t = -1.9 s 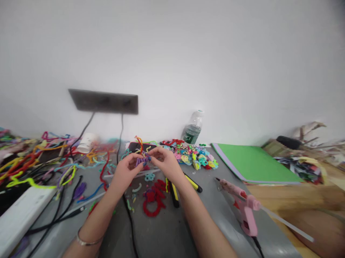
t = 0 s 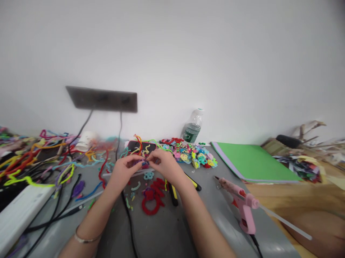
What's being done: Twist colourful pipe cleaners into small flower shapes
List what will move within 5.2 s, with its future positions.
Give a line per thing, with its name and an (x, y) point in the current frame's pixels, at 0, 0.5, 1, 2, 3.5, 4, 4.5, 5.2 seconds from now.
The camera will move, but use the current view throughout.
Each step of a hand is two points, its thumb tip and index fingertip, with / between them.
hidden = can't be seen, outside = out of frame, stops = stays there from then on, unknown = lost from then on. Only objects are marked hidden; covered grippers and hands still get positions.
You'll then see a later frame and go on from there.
purple pipe cleaner flower: (145, 163) (143, 156) stops
left hand: (144, 162)/(145, 160) (140, 156)/(140, 154) (143, 160)/(142, 157) (141, 160)/(139, 154) (138, 159)/(140, 158) (140, 158)/(142, 158) (141, 158)/(143, 158) (138, 160)/(142, 158)
right hand: (150, 163)/(147, 164) (149, 155)/(147, 154) (145, 158)/(143, 159) (141, 156)/(143, 157) (144, 157)/(144, 151) (145, 162)/(142, 154) (144, 159)/(145, 158) (148, 155)/(147, 155)

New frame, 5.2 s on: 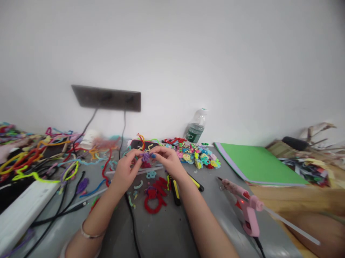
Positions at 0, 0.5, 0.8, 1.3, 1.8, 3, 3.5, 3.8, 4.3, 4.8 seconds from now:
right hand: (151, 154)/(150, 155) (151, 155)/(150, 158) (149, 157)/(148, 160) (148, 156)/(149, 158) (151, 156)/(151, 157) (151, 152)/(151, 155) (151, 158)/(150, 161) (150, 156)/(150, 159) (148, 162)/(148, 153) (147, 159)/(150, 156)

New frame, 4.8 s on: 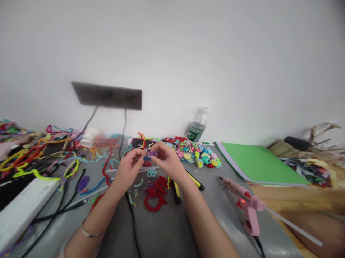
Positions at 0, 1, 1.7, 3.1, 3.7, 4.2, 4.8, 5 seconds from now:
purple pipe cleaner flower: (149, 156) (145, 153) (147, 154) (150, 159) (149, 158) (150, 157) (152, 157) (151, 165)
left hand: (146, 156)/(146, 159) (141, 155)/(139, 156) (144, 157)/(143, 155) (142, 157)/(143, 157) (143, 156)/(143, 156) (147, 162)/(146, 157) (145, 158)/(146, 159) (146, 158)/(148, 156)
right hand: (148, 157)/(151, 154) (150, 156)/(150, 156) (151, 155)/(153, 155) (148, 163)/(150, 157) (150, 159)/(153, 158) (151, 158)/(153, 157) (153, 158)/(155, 156) (151, 166)/(153, 163)

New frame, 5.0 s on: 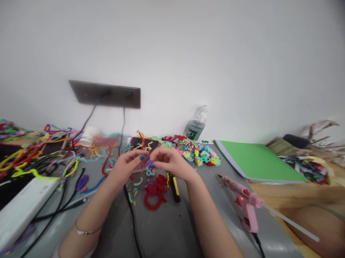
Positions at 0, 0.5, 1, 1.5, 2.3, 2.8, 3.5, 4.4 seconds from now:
purple pipe cleaner flower: (150, 164) (148, 162) (148, 160) (148, 161) (146, 156) (147, 156) (145, 152) (145, 154)
left hand: (145, 157)/(147, 154) (147, 159)/(146, 160) (143, 159)/(143, 159) (142, 161)/(146, 163) (145, 158)/(135, 157) (146, 158)/(135, 158) (142, 157)/(134, 158) (144, 154)/(143, 155)
right hand: (150, 165)/(152, 162) (150, 165)/(151, 161) (150, 162)/(152, 159) (150, 161)/(151, 159) (149, 155)/(150, 155) (150, 155)/(148, 156) (147, 155)/(146, 149) (150, 153)/(146, 150)

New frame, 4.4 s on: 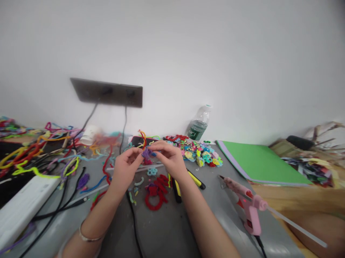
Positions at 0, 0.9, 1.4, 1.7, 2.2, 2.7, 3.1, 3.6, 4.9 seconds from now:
left hand: (146, 154)/(145, 155) (148, 155)/(147, 157) (147, 156)/(147, 157) (148, 158)/(147, 161) (146, 157)/(146, 160) (145, 156)/(145, 158) (144, 157)/(145, 158) (147, 158)/(147, 161) (150, 158)/(149, 160)
right hand: (152, 153)/(148, 150) (151, 152)/(149, 150) (151, 152)/(149, 153) (152, 153)/(151, 150) (151, 156)/(150, 154) (152, 153)/(149, 155) (153, 153)/(152, 152) (152, 157)/(153, 157) (151, 158)/(151, 155)

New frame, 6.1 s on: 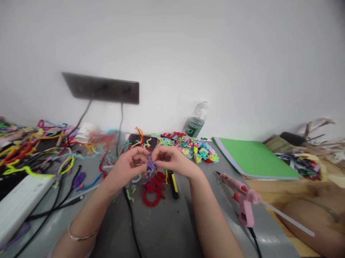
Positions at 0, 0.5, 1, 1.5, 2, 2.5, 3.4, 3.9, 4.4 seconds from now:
purple pipe cleaner flower: (150, 166) (152, 163) (150, 162) (150, 159) (147, 153) (146, 153) (145, 158) (146, 165) (148, 167)
left hand: (151, 164)/(150, 157) (156, 166)/(152, 161) (150, 162)/(147, 161) (150, 159)/(147, 159) (147, 152)/(144, 153) (144, 153)/(143, 155) (146, 156)/(141, 155) (150, 160)/(141, 157) (149, 162)/(144, 160)
right hand: (151, 164)/(154, 163) (154, 163)/(156, 165) (154, 160)/(153, 162) (153, 158)/(152, 158) (149, 151)/(150, 154) (148, 152)/(146, 153) (147, 157)/(147, 156) (147, 164)/(149, 162) (148, 166)/(152, 165)

